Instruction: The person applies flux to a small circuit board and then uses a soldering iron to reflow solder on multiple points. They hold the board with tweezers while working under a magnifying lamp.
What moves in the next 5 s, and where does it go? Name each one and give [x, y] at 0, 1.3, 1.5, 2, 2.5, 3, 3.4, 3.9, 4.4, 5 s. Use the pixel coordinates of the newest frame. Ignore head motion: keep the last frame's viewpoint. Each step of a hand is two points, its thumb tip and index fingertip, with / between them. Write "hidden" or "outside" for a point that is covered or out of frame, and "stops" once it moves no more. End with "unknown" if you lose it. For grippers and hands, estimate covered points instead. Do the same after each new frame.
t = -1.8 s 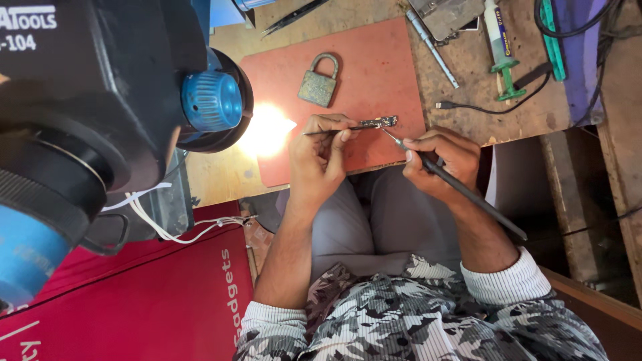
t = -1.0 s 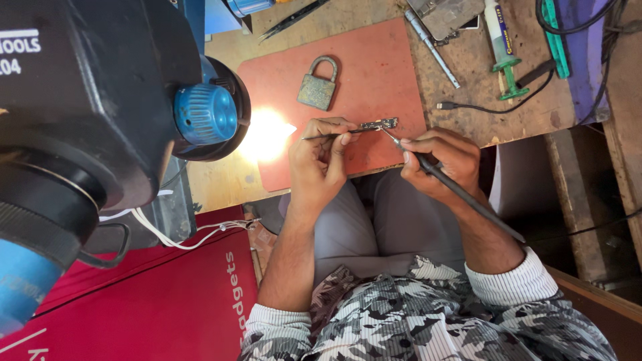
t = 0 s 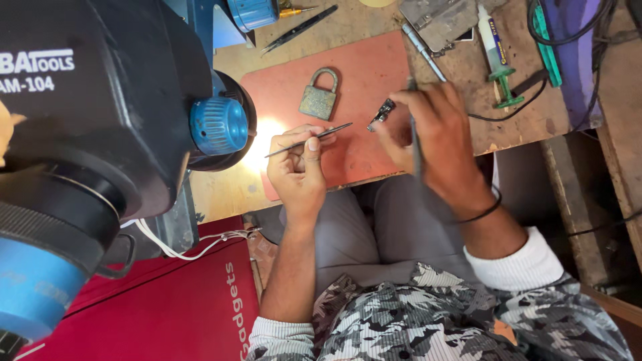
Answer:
black soldering iron: [416, 148] [467, 179] [465, 178] [465, 178] [466, 178] [466, 176] [465, 176] [465, 176] [466, 174] [493, 179]
thin dark metal tweezers: [309, 139] [342, 141] stops
small black circuit board: [382, 113] [378, 134] stops
left hand: [315, 140]/[309, 135] [347, 142]/[347, 136] stops
right hand: [382, 125]/[394, 96] [415, 147]/[416, 140] [413, 148]/[415, 139] [414, 150]/[414, 140] [413, 150]/[415, 140] [414, 150]/[414, 140] [414, 150]/[414, 139] [412, 150]/[412, 140] [413, 148]/[413, 138] [455, 144]/[458, 140]

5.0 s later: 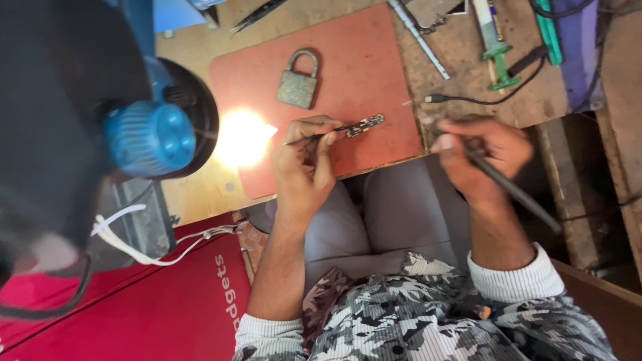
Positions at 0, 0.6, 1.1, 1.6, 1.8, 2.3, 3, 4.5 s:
black soldering iron: [490, 170] [603, 213] [597, 213] [511, 200] [462, 181] [457, 171] stops
right hand: [449, 133]/[451, 128] [611, 158]/[606, 163] [607, 152]/[597, 162] [468, 157]/[476, 148] [405, 147]/[410, 137] [398, 137]/[403, 129] stops

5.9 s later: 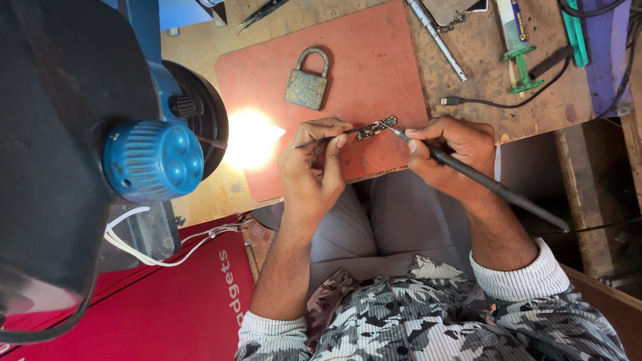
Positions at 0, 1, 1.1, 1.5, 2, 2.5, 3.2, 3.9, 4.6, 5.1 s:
black soldering iron: [475, 175] [473, 177] [471, 177] [477, 177] [475, 172] [473, 174] [479, 173] [477, 174] [597, 212] [608, 218]
right hand: [412, 140]/[414, 134] [413, 141]/[416, 135] [412, 141]/[415, 135] [413, 144]/[408, 133] [415, 136]/[413, 131] [411, 139]/[411, 134] [414, 140]/[415, 133] [416, 138]/[416, 131] [597, 166]/[599, 166] [618, 171]/[617, 167]

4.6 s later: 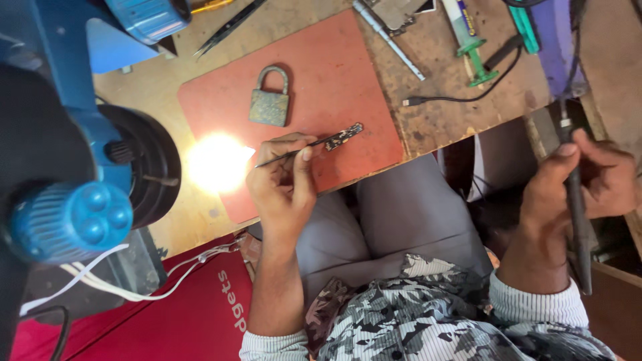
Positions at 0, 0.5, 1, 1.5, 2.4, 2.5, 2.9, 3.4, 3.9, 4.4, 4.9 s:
black soldering iron: [575, 191] [589, 194] [588, 195] [514, 204] [444, 173] stops
right hand: [568, 145]/[571, 145] [591, 147]/[590, 143] [588, 148]/[587, 145] [478, 148]/[485, 146] [379, 141]/[383, 136] stops

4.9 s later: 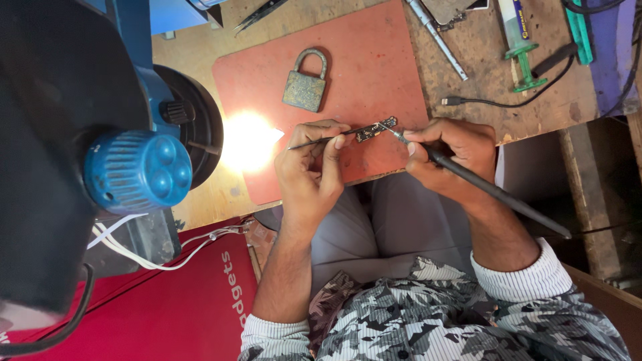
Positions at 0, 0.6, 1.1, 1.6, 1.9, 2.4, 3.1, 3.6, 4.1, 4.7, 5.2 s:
black soldering iron: [475, 179] [476, 180] [476, 180] [475, 178] [475, 179] [472, 180] [471, 181] [472, 181] [436, 156] [446, 165] [475, 190]
thin dark metal tweezers: [329, 137] [329, 138] [330, 137] [329, 137] [330, 137] [329, 136] [329, 135] [330, 135] [322, 137] [318, 141] [345, 140]
small black circuit board: [376, 129] [376, 129] [376, 129] [376, 129] [376, 129] [376, 129] [376, 129] [376, 129] [378, 128] [385, 119] [386, 119]
left hand: [339, 137]/[337, 133] [339, 137]/[337, 133] [340, 137]/[338, 131] [339, 137]/[337, 133] [339, 137]/[337, 133] [338, 136]/[336, 132] [339, 135]/[337, 133] [340, 134]/[338, 132] [329, 135]/[326, 130] [329, 139]/[321, 133] [346, 141]/[349, 135]
right hand: [411, 141]/[416, 136] [412, 141]/[418, 138] [412, 143]/[417, 138] [413, 141]/[417, 134] [412, 142]/[416, 135] [411, 141]/[415, 135] [410, 143]/[413, 136] [410, 143]/[415, 138] [401, 129]/[404, 111] [406, 137]/[407, 117] [423, 150]/[428, 141]

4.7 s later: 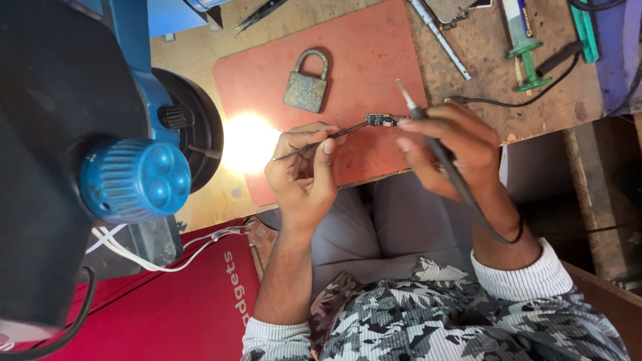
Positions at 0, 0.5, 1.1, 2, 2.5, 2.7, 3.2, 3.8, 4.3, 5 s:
black soldering iron: [448, 166] [478, 192] [465, 198] [438, 165] [438, 151] [470, 163] [477, 178] stops
thin dark metal tweezers: [319, 142] [346, 141] [344, 139] [336, 140] stops
left hand: [330, 140]/[323, 135] [347, 143]/[350, 136] [348, 141]/[350, 135] [344, 142]/[340, 137] [343, 144]/[341, 136] [345, 140]/[349, 131] stops
right hand: [408, 138]/[409, 118] [426, 151]/[431, 142] [417, 152]/[426, 148] [402, 136]/[407, 119] [398, 120]/[401, 102] [428, 123]/[428, 93] [421, 136]/[426, 131] stops

